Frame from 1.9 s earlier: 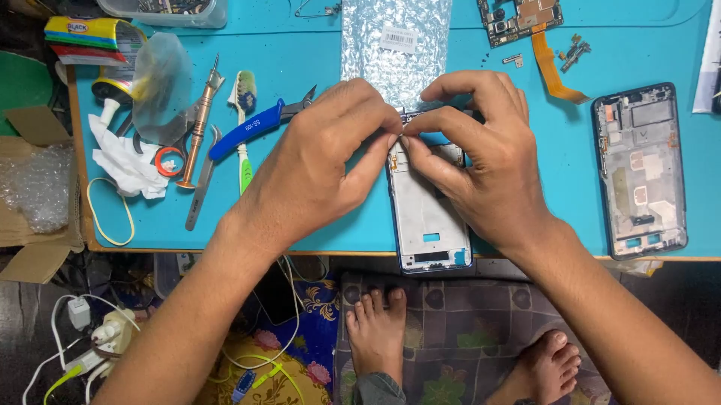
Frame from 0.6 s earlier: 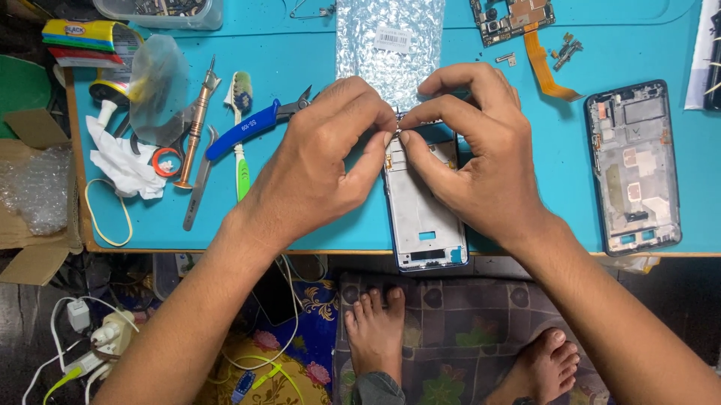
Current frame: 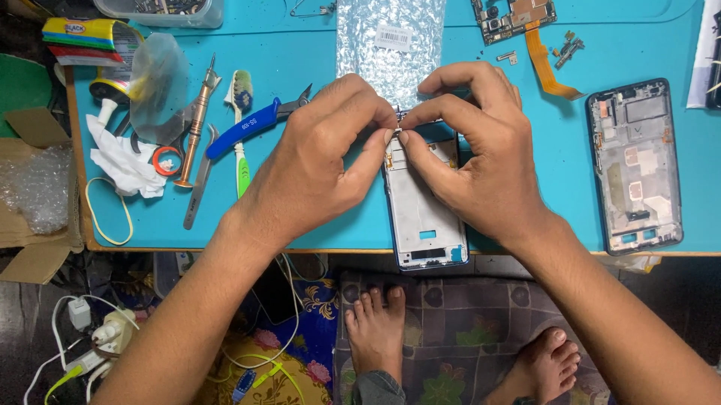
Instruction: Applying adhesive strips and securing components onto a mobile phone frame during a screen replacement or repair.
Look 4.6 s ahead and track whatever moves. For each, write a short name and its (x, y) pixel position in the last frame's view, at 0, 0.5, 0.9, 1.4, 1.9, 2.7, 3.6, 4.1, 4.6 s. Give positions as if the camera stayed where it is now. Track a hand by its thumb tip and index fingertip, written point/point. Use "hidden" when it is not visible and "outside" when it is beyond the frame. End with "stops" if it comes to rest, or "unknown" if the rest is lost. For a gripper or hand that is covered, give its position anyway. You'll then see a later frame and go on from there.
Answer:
left hand: (387, 129)/(384, 134) (383, 131)/(386, 134) (389, 131)/(387, 135) (389, 133)/(386, 137) (386, 130)/(386, 136) (385, 128)/(389, 134) (391, 125)/(389, 132) (365, 127)/(371, 138) (365, 135)/(369, 147)

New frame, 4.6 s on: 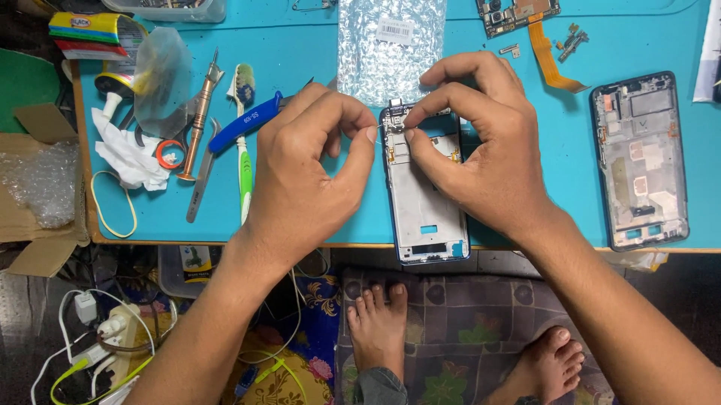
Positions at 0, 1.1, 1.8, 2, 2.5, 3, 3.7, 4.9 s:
tiny metal phone component: (395, 125) (399, 132) (396, 131) (397, 130) (405, 131) (416, 115) (436, 118) (441, 115)
left hand: (365, 127)/(369, 139) (391, 135)/(393, 148) (376, 129)/(389, 136) (384, 135)/(391, 136) (401, 132)/(402, 135) (409, 118)/(412, 112) (435, 113)/(430, 113) (435, 121)/(432, 119)
right hand: (415, 127)/(413, 125) (407, 132)/(407, 129) (409, 127)/(407, 127) (409, 125)/(410, 127) (404, 125)/(411, 126) (433, 130)/(417, 117) (439, 115)/(443, 122) (449, 113)/(447, 124)

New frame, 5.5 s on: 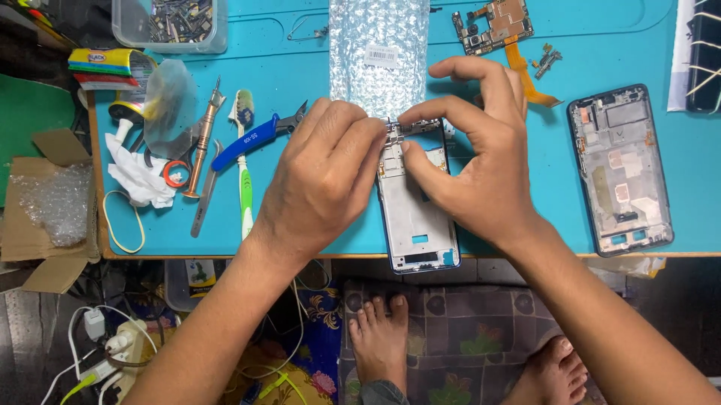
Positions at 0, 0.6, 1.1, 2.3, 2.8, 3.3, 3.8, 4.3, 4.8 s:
right hand: (411, 136)/(402, 124) (396, 140)/(397, 135) (395, 137)/(396, 137) (394, 136)/(397, 139) (395, 138)/(397, 139) (388, 136)/(393, 140) stops

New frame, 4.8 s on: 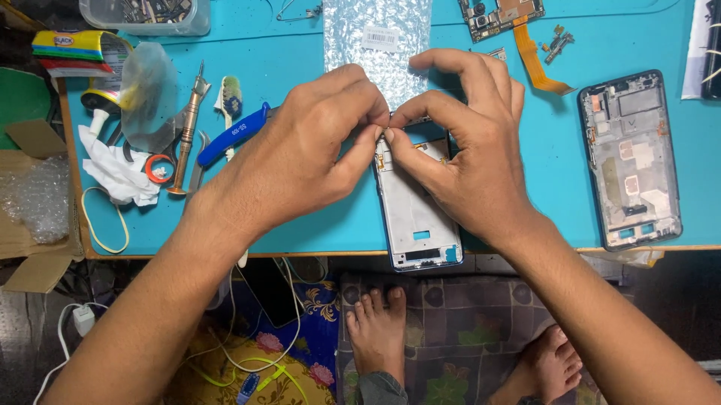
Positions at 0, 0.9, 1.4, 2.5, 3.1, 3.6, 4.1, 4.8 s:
left hand: (373, 126)/(374, 127) (378, 134)/(376, 135) (381, 132)/(378, 136) (380, 131)/(379, 134) (382, 130)/(379, 135) (380, 125)/(383, 134) (384, 128)/(386, 135) (381, 128)/(383, 140)
right hand: (388, 128)/(393, 130) (394, 131)/(396, 132) (389, 133)/(396, 134) (387, 130)/(395, 130) (387, 130)/(397, 132) (401, 129)/(406, 137) stops

